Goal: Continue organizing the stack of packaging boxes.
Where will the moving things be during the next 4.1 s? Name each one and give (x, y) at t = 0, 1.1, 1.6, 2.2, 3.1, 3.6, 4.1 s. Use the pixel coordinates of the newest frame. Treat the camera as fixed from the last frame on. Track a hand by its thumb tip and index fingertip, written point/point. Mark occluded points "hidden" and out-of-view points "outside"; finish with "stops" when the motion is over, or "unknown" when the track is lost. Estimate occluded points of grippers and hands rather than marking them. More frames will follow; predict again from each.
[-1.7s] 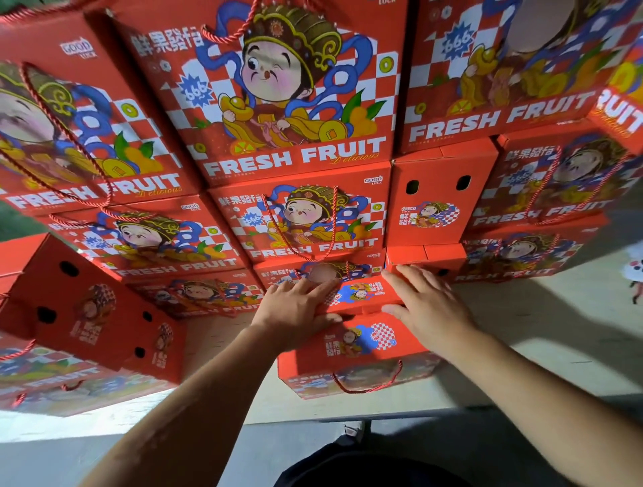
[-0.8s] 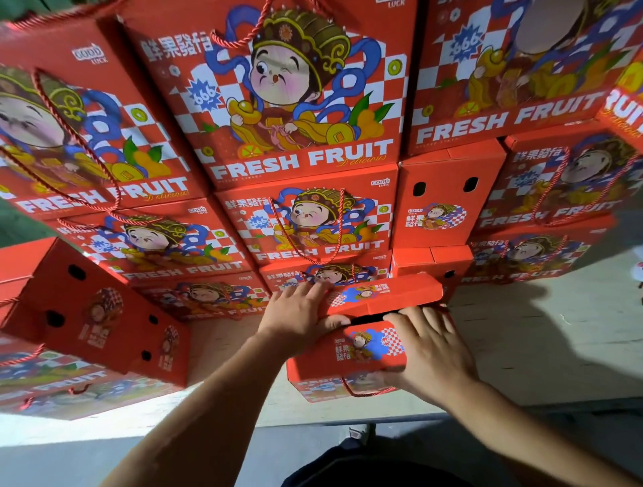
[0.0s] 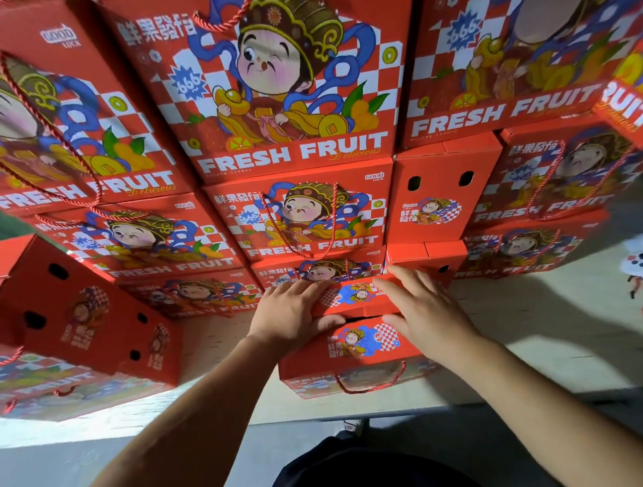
left hand: (344, 319)/(325, 281) (346, 319)/(335, 274) (377, 321)/(355, 269) (333, 333)/(296, 292) (270, 291)/(306, 295) (267, 280)/(275, 277) (250, 284)/(257, 268)
right hand: (382, 314)/(376, 273) (363, 313)/(350, 275) (362, 313)/(359, 274) (379, 323)/(393, 279) (433, 264)/(405, 283) (414, 254)/(415, 250) (399, 273)/(402, 257)

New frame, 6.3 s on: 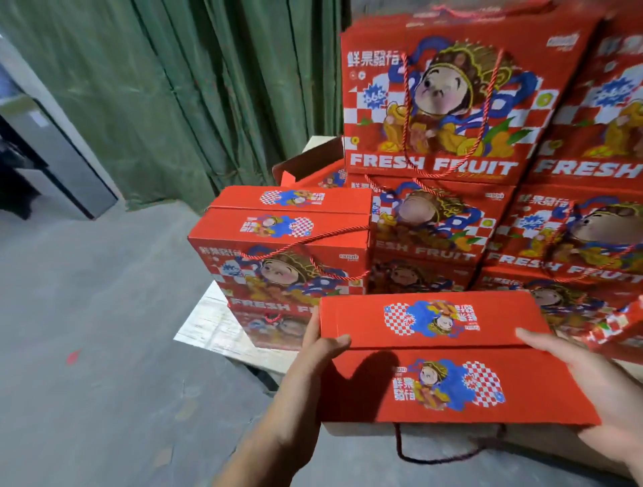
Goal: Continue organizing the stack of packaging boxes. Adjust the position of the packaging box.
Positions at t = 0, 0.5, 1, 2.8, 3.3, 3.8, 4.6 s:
red fruit gift box with rope handles: hidden hidden (343, 104) (257, 183) stops
red fruit gift box with rope handles: (313, 169) (313, 169) (313, 169) (313, 169) (313, 169) (292, 177) (223, 215)

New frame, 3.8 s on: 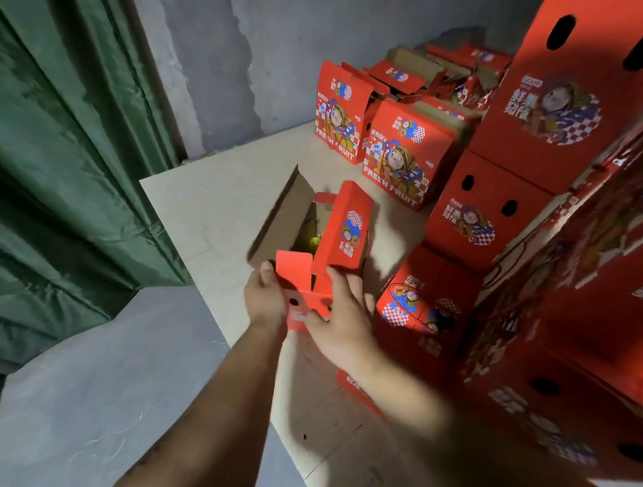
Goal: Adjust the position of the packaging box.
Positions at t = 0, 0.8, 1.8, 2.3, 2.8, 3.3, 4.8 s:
red fruit gift box with rope handles: (316, 246) (291, 388) outside (582, 409) (627, 297) outside (624, 224)
left hand: (263, 264)/(281, 271) (337, 436)/(323, 416) outside unknown
right hand: (326, 301)/(343, 257) (318, 433)/(341, 387) outside unknown

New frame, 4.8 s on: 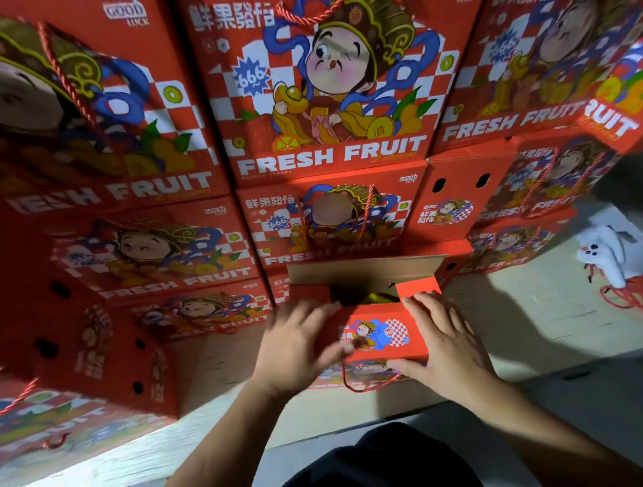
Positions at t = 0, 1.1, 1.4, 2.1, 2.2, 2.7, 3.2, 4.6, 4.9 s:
red fruit gift box with rope handles: (364, 323) (371, 327) (372, 330) (373, 331) (372, 332) (373, 339) (373, 333) stops
left hand: (351, 339)/(334, 300) (369, 367)/(356, 302) (372, 366)/(351, 320) (368, 363)/(334, 320) (369, 364)/(333, 318) (350, 288)/(338, 273) (358, 309)/(343, 271) (344, 273)/(368, 265) (317, 283)/(311, 265)
right hand: (391, 360)/(408, 299) (356, 376)/(363, 307) (380, 375)/(378, 322) (382, 366)/(400, 314) (381, 366)/(397, 313) (416, 292)/(423, 284) (393, 303)/(398, 263) (350, 276)/(345, 268) (382, 289)/(379, 272)

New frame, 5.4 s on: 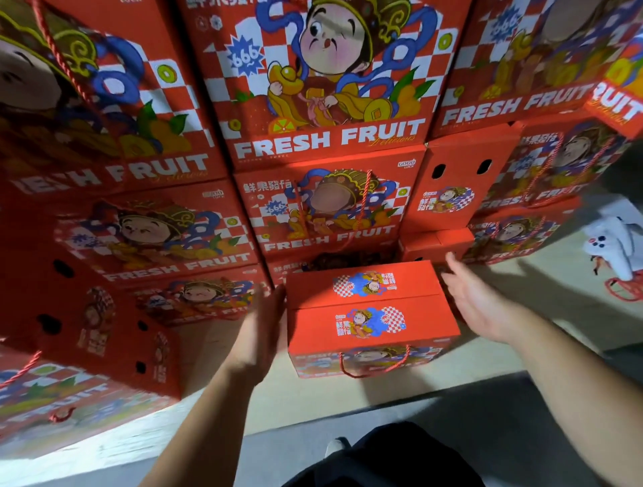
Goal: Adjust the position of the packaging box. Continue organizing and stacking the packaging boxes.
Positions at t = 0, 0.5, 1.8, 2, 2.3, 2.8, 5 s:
left hand: (260, 276)/(294, 278) (319, 267)/(322, 254) (266, 264)/(272, 257) (321, 264)/(333, 256) (264, 275)/(266, 263) (310, 301)/(292, 285) unknown
right hand: (444, 248)/(424, 272) (353, 286)/(350, 258) (423, 269)/(423, 247) (356, 272)/(351, 255) (442, 264)/(440, 252) (419, 296)/(420, 288) unknown

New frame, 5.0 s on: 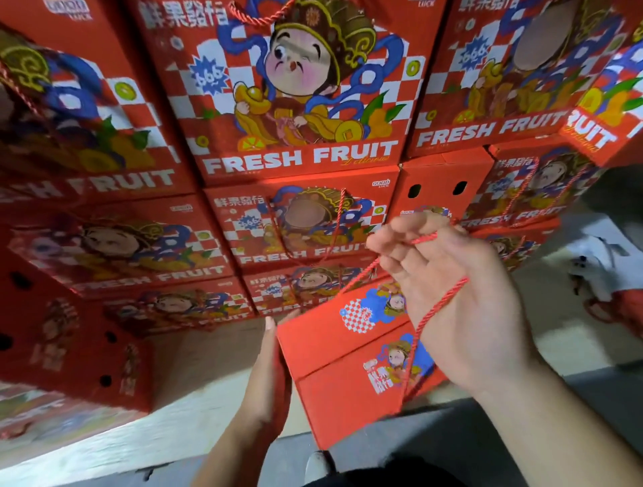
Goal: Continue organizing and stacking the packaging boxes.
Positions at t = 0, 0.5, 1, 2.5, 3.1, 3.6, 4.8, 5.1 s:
red fruit gift box with rope handles: hidden (371, 341) (264, 409) hidden hidden hidden outside outside

